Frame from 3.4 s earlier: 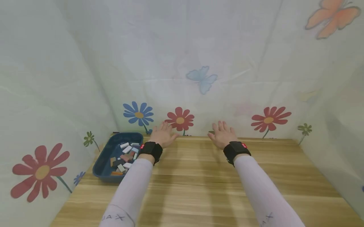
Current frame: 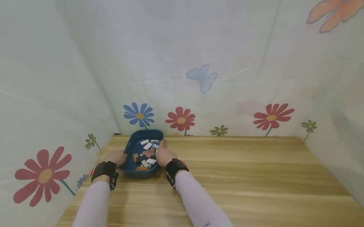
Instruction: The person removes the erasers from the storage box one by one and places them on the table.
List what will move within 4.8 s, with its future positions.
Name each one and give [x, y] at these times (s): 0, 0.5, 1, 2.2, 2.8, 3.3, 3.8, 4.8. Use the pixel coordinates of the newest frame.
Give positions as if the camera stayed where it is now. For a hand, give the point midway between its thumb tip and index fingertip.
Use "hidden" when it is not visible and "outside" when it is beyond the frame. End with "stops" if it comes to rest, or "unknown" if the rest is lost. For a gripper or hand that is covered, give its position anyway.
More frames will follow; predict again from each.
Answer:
blue plastic storage box: [142, 153] [164, 151] [187, 152] [210, 160] stops
left hand: [129, 153] [151, 152] [174, 152] [194, 163] stops
right hand: [163, 145] [183, 144] [206, 145] [227, 151] [228, 152] [228, 152] [228, 152] [207, 164]

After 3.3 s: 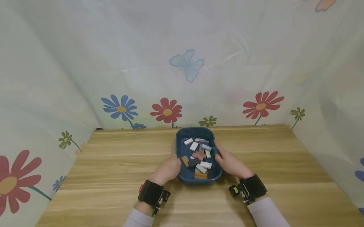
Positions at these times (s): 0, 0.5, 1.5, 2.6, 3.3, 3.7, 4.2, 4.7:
left hand: [183, 161] [183, 159] [183, 159] [184, 158] [183, 158] [183, 160] [182, 160] [183, 151]
right hand: [216, 146] [216, 146] [194, 159] [192, 163] [226, 138] unknown

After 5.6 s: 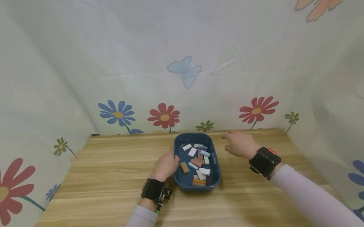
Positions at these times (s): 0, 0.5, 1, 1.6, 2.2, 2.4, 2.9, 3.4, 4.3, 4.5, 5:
right hand: [226, 142] [196, 167] [200, 175] [198, 174] [198, 175] [198, 173] [215, 147] [240, 149] [232, 145] [226, 140] [199, 150]

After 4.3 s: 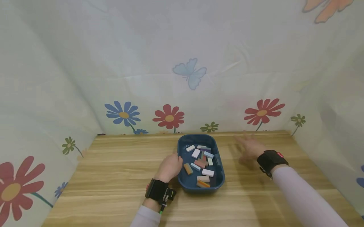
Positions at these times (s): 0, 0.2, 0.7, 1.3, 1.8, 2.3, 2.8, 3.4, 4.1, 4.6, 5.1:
orange and gray eraser: [203, 184] [203, 184] [203, 184] [203, 184] [200, 181] [200, 181] [200, 181] [219, 145] hidden hidden hidden
right hand: [237, 147] [231, 142] [203, 151] [198, 174] [202, 180] [202, 180] [203, 180] [220, 151] [262, 144] [267, 149] [259, 141]

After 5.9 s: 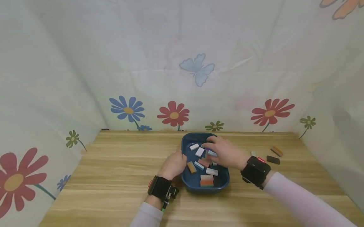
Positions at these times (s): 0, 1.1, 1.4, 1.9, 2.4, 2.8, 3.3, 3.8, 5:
pale pink eraser: [207, 178] hidden hidden hidden [203, 160] [222, 137] hidden hidden hidden
right hand: [208, 151] [205, 180] [205, 179] [204, 178] [205, 165] [222, 146] [245, 137] [267, 139] [258, 144]

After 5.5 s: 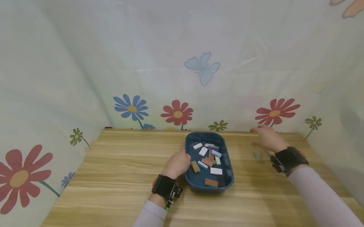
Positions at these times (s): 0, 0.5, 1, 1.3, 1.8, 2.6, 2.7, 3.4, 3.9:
red and green eraser: [211, 183] [211, 183] [211, 183] [209, 182] [209, 181] [209, 181] [209, 181] [225, 154] [267, 166]
right hand: [251, 136] [226, 144] [213, 181] [213, 180] [210, 179] [210, 180] [210, 180] [223, 160] [260, 168]

